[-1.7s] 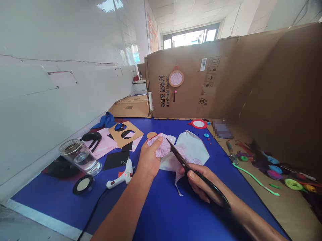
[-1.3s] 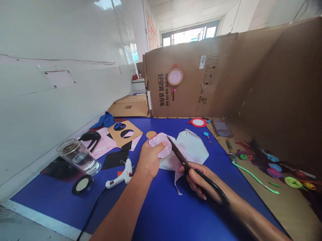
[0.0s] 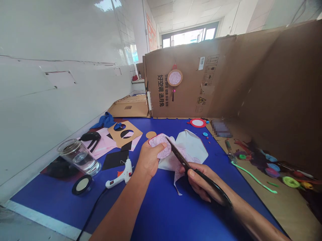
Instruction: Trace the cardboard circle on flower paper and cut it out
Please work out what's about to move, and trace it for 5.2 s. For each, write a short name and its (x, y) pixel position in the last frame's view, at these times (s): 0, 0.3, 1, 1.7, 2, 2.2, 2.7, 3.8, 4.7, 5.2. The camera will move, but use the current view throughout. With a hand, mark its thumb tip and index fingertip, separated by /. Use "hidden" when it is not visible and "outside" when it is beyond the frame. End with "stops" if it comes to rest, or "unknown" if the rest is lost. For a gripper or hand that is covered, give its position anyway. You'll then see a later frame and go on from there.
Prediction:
black-handled scissors: (189, 169) (188, 171) (189, 170) (189, 170) (189, 169) (189, 170) (189, 170) (190, 170) (190, 169) (191, 163)
pink flower paper circle: (161, 146) (161, 147) (161, 146) (162, 147) (162, 147) (162, 147) (161, 147) (161, 146) (162, 148) (168, 141)
left hand: (170, 144)/(163, 137) (171, 141)/(164, 136) (171, 142)/(164, 138) (172, 142)/(165, 140) (171, 143)/(165, 140) (172, 143)/(165, 140) (171, 143)/(165, 141) (168, 141)/(163, 138) (169, 142)/(164, 140) (169, 140)/(169, 143)
right hand: (186, 169)/(181, 175) (187, 171)/(179, 175) (186, 170)/(180, 175) (187, 170)/(179, 174) (187, 171)/(180, 175) (186, 170)/(181, 175) (187, 171)/(181, 176) (187, 172)/(183, 179) (186, 170)/(182, 177) (189, 163)/(191, 176)

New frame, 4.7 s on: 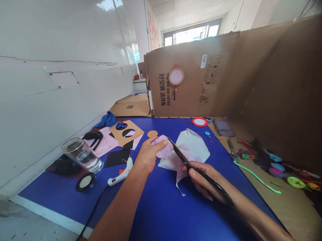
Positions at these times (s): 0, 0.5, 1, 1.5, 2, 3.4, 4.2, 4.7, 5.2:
black-handled scissors: (191, 168) (192, 161) (184, 167) (187, 166) (188, 165) (192, 165) stops
pink flower paper circle: (163, 147) (169, 139) (159, 143) (163, 144) (164, 143) stops
right hand: (187, 169)/(183, 175) (189, 162)/(191, 175) (180, 167)/(180, 177) (186, 166)/(179, 172) (187, 166)/(181, 173) (189, 167)/(188, 174) (192, 168)/(187, 175) (192, 168)/(187, 174) (192, 169)/(193, 177)

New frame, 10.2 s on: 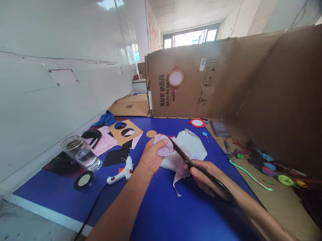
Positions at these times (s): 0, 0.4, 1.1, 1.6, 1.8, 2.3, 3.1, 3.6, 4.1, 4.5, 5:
black-handled scissors: (192, 165) (192, 164) (179, 156) (171, 157) (174, 158) stops
pink flower paper circle: (164, 145) (168, 145) (159, 138) (152, 138) (153, 138) (154, 139) (156, 140) (155, 140) stops
left hand: (171, 139)/(167, 137) (164, 136)/(167, 136) (155, 134)/(160, 135) (155, 133)/(153, 133) (156, 134)/(153, 133) (159, 135)/(155, 136) (159, 135)/(156, 135) (159, 136)/(155, 136) (158, 135)/(156, 133) stops
right hand: (189, 168)/(186, 176) (189, 165)/(191, 176) (175, 158)/(182, 170) (168, 159)/(170, 168) (171, 160)/(169, 166) (174, 159)/(170, 164) (174, 158)/(171, 163) (173, 158)/(172, 164) stops

